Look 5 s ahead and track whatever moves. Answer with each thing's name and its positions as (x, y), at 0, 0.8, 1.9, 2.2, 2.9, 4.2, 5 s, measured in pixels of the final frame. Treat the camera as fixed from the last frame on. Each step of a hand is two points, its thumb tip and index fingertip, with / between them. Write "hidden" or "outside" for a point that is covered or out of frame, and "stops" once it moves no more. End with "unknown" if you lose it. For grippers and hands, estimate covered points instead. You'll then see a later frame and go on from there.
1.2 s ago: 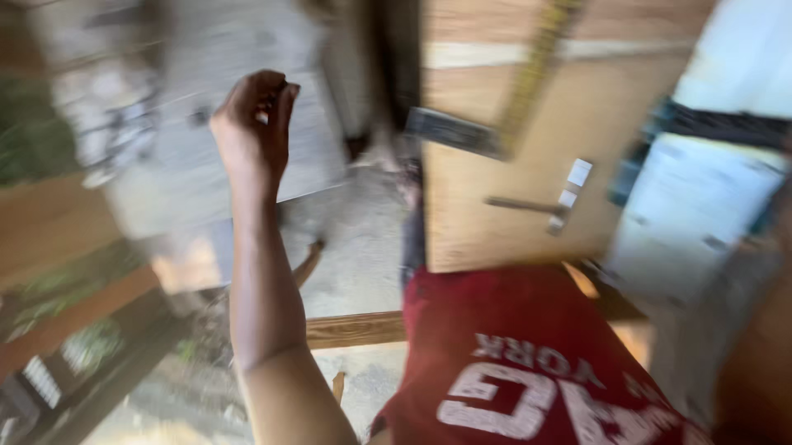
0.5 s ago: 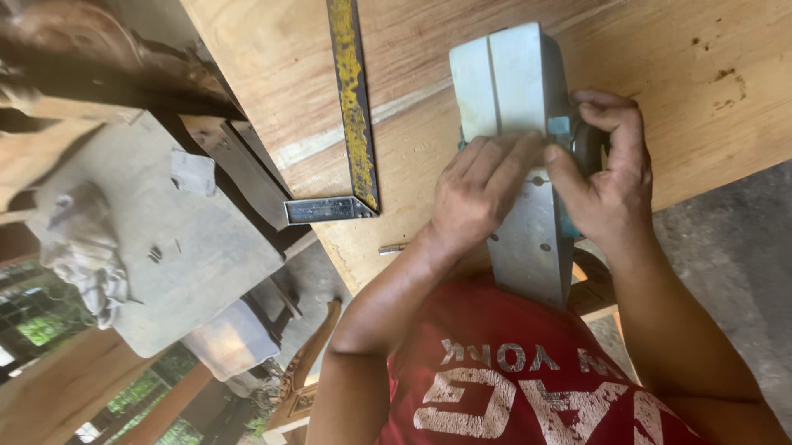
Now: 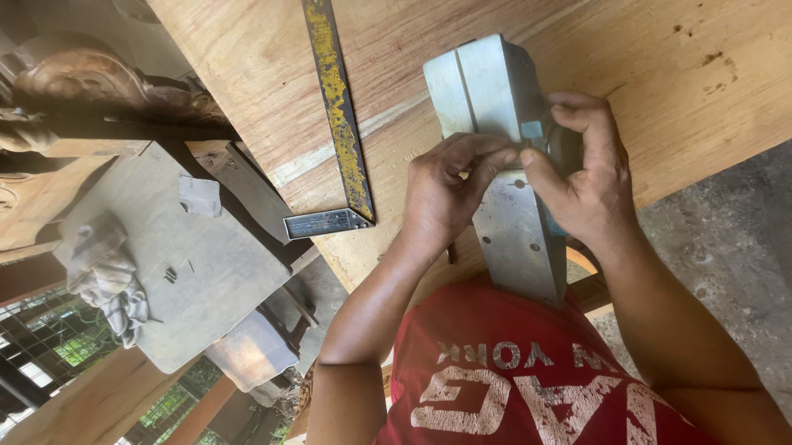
left hand: (509, 159)/(507, 146) (504, 169)/(500, 155) (497, 171)/(496, 153) (492, 181)/(499, 164) (501, 177)/(500, 159) (501, 188)/(499, 167) (509, 184)/(500, 161)
right hand: (533, 152)/(561, 123) (524, 162)/(554, 119) (521, 158)/(547, 147) (537, 159)/(546, 154) (527, 176)/(556, 155) (533, 173)/(555, 147) (534, 173)/(563, 159)

